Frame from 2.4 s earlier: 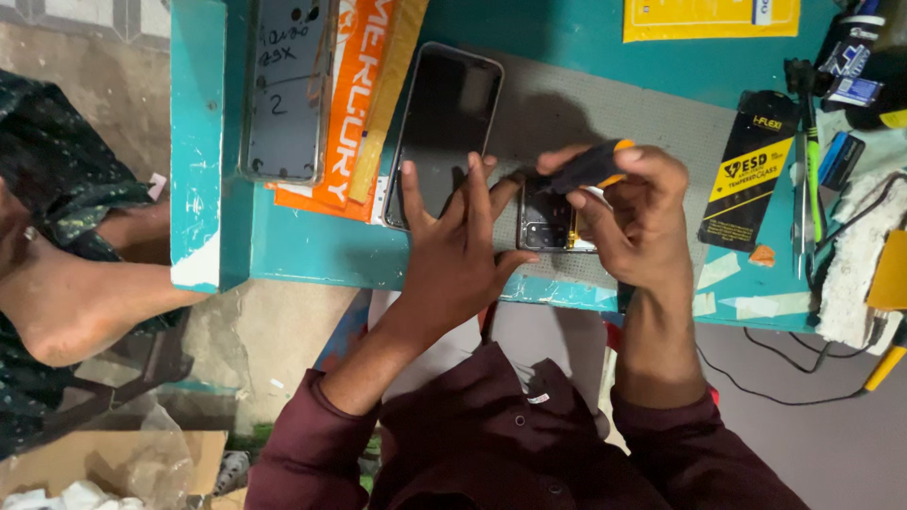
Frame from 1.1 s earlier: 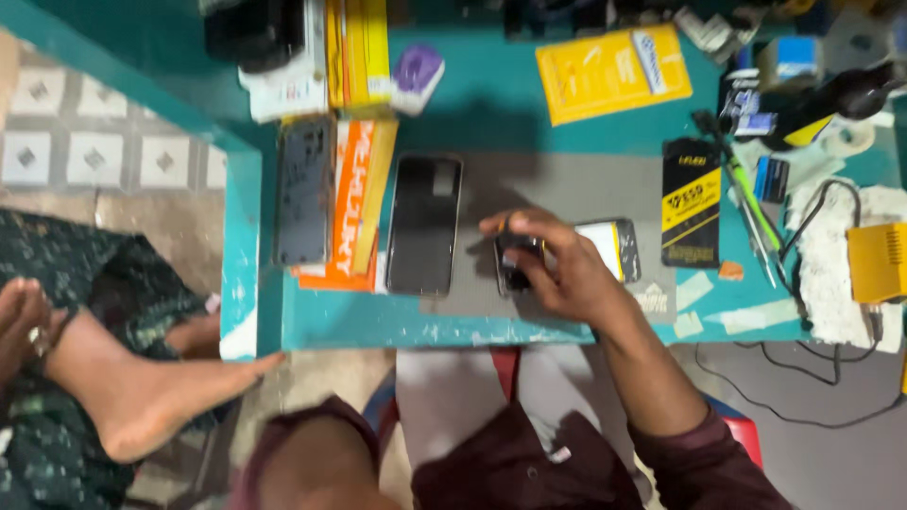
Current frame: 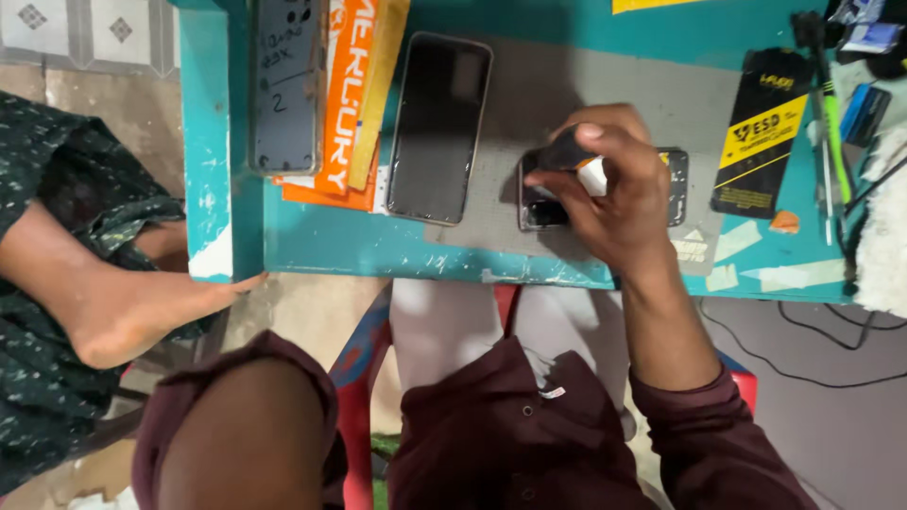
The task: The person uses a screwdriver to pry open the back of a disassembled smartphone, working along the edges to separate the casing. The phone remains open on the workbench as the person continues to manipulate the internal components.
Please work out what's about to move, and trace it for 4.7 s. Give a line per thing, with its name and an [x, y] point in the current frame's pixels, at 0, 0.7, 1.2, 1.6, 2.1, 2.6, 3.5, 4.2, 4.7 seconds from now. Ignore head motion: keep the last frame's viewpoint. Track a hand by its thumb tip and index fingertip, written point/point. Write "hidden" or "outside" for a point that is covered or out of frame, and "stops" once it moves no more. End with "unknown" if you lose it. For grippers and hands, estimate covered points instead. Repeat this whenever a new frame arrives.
gray and orange screwdriver: [561, 150] [558, 133] [577, 136] [573, 155] [672, 114] [685, 129] [700, 137] [688, 117] [685, 121]
left hand: [328, 257]/[288, 215] [542, 232]/[514, 190] [540, 231]/[517, 192] [541, 230]/[517, 192] [537, 232]/[515, 191] [563, 202]/[545, 161] [558, 193]/[563, 175] [405, 181]/[416, 143] [442, 222]/[462, 201]
right hand: [541, 173]/[586, 120] [540, 164]/[583, 105] [562, 175]/[593, 117] [543, 184]/[581, 126] [617, 146]/[744, 73] [636, 156]/[784, 94] [644, 153]/[814, 103] [646, 145]/[801, 86] [637, 140]/[781, 97]

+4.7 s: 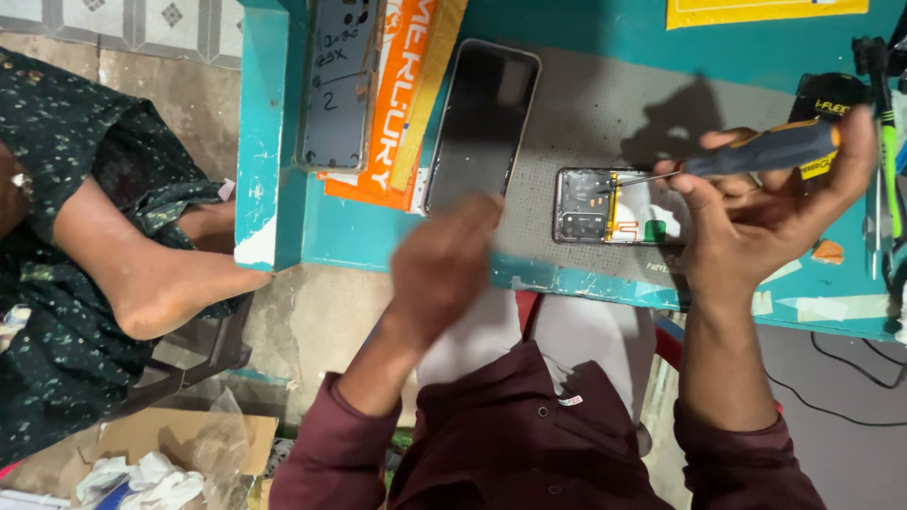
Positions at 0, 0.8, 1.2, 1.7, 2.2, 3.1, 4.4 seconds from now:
gray and orange screwdriver: [734, 156] [706, 171] [669, 181] [669, 170] [667, 167] [672, 164] [702, 166]
left hand: [475, 235]/[497, 216] [533, 262]/[560, 229] [532, 262]/[558, 234] [541, 253]/[557, 234] [549, 250]/[557, 235] [558, 254]/[559, 238] [559, 252]/[562, 234]
right hand: [680, 169]/[840, 143] [652, 183]/[777, 148] [634, 193]/[726, 164] [645, 186]/[707, 155] [637, 194]/[701, 146] [630, 202]/[713, 152] [634, 198]/[752, 139]

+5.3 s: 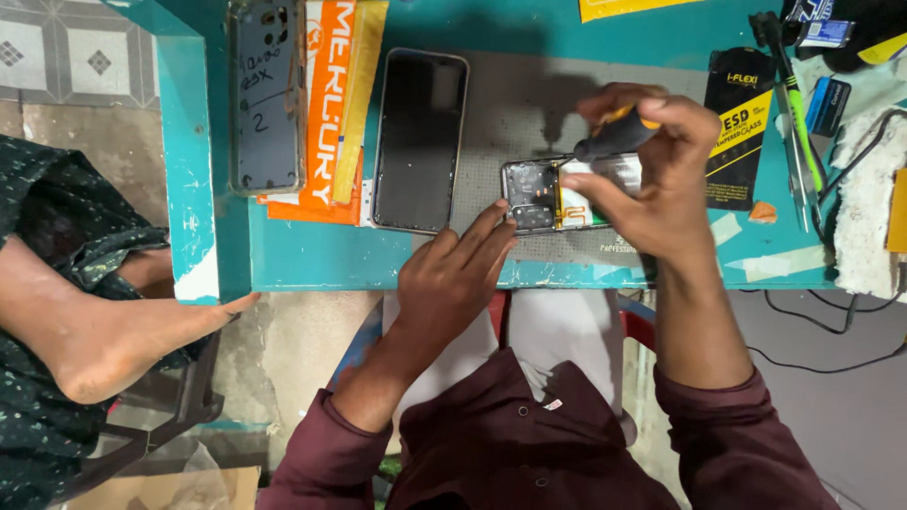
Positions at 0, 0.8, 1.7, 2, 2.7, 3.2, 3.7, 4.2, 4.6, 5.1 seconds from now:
gray and orange screwdriver: [612, 137] [611, 136] [642, 165] [635, 174] [635, 154] [656, 144] [669, 151] [697, 148] [702, 152] [722, 176]
left hand: [509, 241]/[507, 222] [509, 241]/[509, 220] [538, 230]/[518, 202] [521, 226]/[516, 211] [402, 199]/[412, 165] [568, 240]/[546, 214] [555, 223]/[554, 211] [552, 241]/[546, 229] [576, 222]/[576, 206] [565, 212]/[567, 198]
right hand: [572, 173]/[644, 104] [581, 169]/[643, 102] [591, 187]/[714, 144] [587, 195]/[707, 148] [594, 170]/[698, 127] [631, 163]/[722, 87] [632, 169]/[741, 101] [656, 169]/[778, 107] [661, 174]/[792, 111] [669, 186]/[830, 161]

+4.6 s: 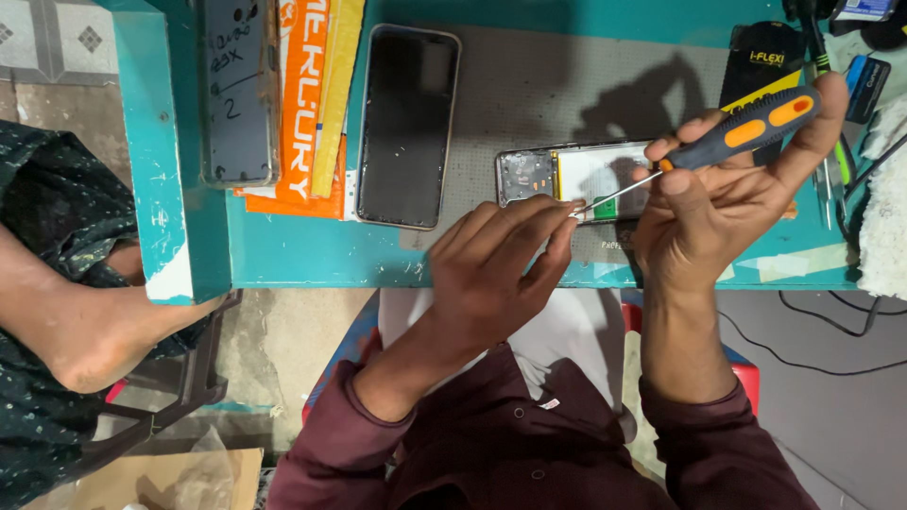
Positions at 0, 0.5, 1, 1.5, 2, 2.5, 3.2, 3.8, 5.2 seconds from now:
gray and orange screwdriver: [717, 143] [738, 171] [757, 161] [701, 131] [692, 150] [664, 156] [602, 165] [594, 166] [600, 146]
left hand: [569, 223]/[568, 206] [557, 211]/[557, 197] [520, 232]/[524, 225] [542, 262]/[525, 261] [559, 228]/[556, 208] [480, 231]/[501, 198] [495, 227]/[499, 195] [492, 225]/[497, 194] [506, 218]/[497, 192]
right hand: [669, 168]/[825, 96] [676, 182]/[866, 156] [702, 179]/[871, 141] [705, 147]/[761, 78] [637, 169]/[802, 101] [617, 165]/[751, 141] [575, 179]/[644, 154] [571, 193]/[624, 149] [561, 177]/[630, 122]

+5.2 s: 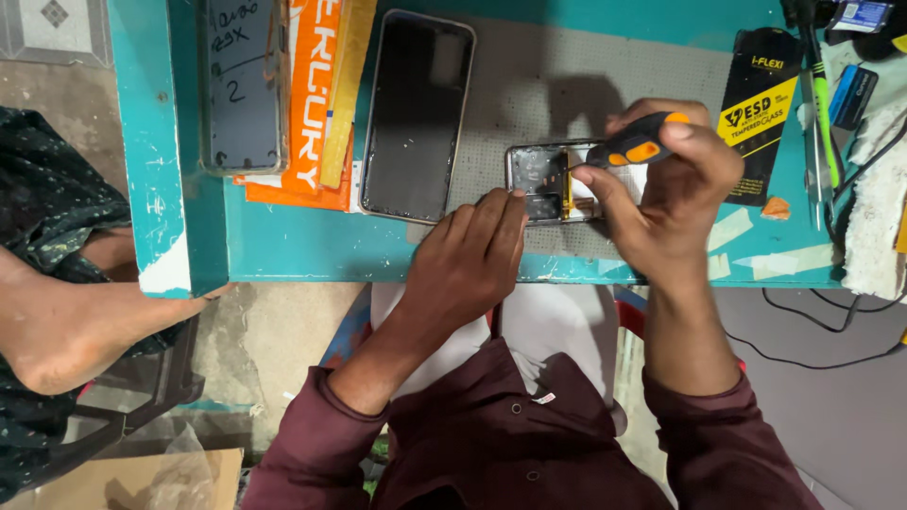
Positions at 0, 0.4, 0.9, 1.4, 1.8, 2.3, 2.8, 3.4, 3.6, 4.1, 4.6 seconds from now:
gray and orange screwdriver: [625, 147] [627, 149] [621, 146] [624, 133] [632, 123] [626, 134] [647, 135] [667, 165] [705, 158] [657, 202] [620, 223]
left hand: [519, 217]/[513, 190] [521, 217]/[511, 191] [521, 219]/[513, 193] [549, 231]/[532, 183] [546, 229]/[530, 186] [538, 230]/[526, 185] [541, 227]/[526, 190] [545, 221]/[531, 199] [509, 224]/[515, 203] [401, 188]/[405, 173] [399, 195]/[409, 164]
right hand: [579, 178]/[664, 124] [583, 175]/[675, 113] [591, 185]/[664, 116] [577, 166]/[670, 103] [589, 157]/[684, 94] [572, 183]/[672, 116] [590, 165]/[710, 116] [599, 192]/[761, 144] [631, 177]/[810, 143] [589, 217]/[730, 190] [566, 239]/[664, 217]

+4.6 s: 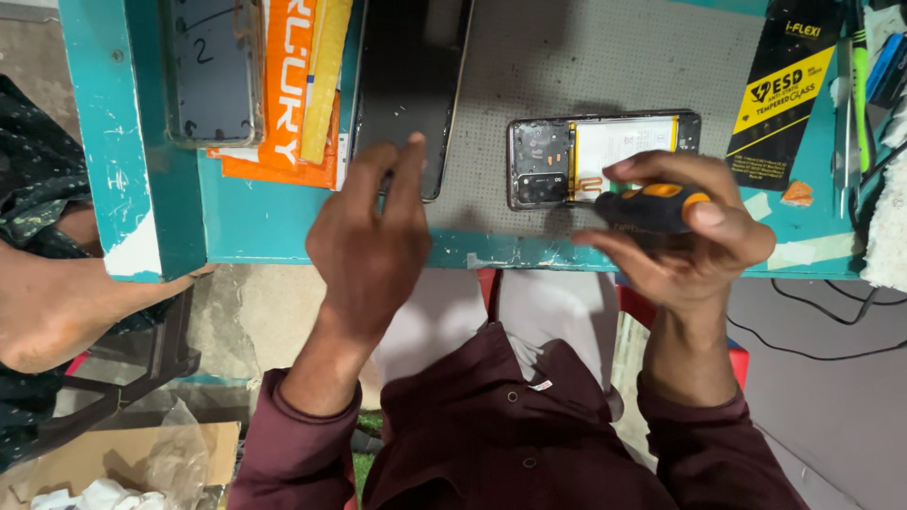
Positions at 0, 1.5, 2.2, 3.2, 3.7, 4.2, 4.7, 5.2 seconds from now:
gray and orange screwdriver: [645, 208] [638, 200] [643, 181] [644, 182] [645, 188] [644, 187] [647, 177] [640, 177]
left hand: [399, 173]/[411, 138] [536, 219]/[511, 183] stops
right hand: [582, 224]/[700, 204] [605, 222]/[688, 181] [596, 204]/[700, 163] [607, 201]/[699, 162] [592, 214]/[696, 176] [603, 212]/[691, 162] [593, 203]/[702, 159] [611, 205]/[693, 169]

